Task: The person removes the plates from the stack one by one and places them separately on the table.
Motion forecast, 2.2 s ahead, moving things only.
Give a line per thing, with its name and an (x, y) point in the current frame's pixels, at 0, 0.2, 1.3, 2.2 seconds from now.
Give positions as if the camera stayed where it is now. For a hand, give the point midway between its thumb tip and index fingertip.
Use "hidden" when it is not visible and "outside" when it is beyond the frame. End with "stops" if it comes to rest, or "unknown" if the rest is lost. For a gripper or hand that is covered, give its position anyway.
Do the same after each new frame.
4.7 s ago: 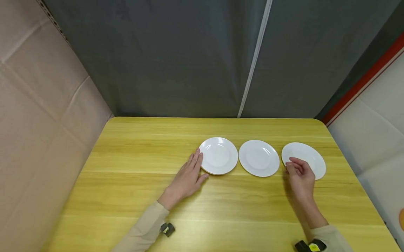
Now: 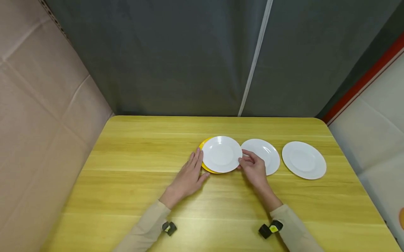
white plate: (222, 154) (223, 154) (229, 157) (236, 162)
right hand: (240, 155) (241, 155) (249, 156) (256, 160)

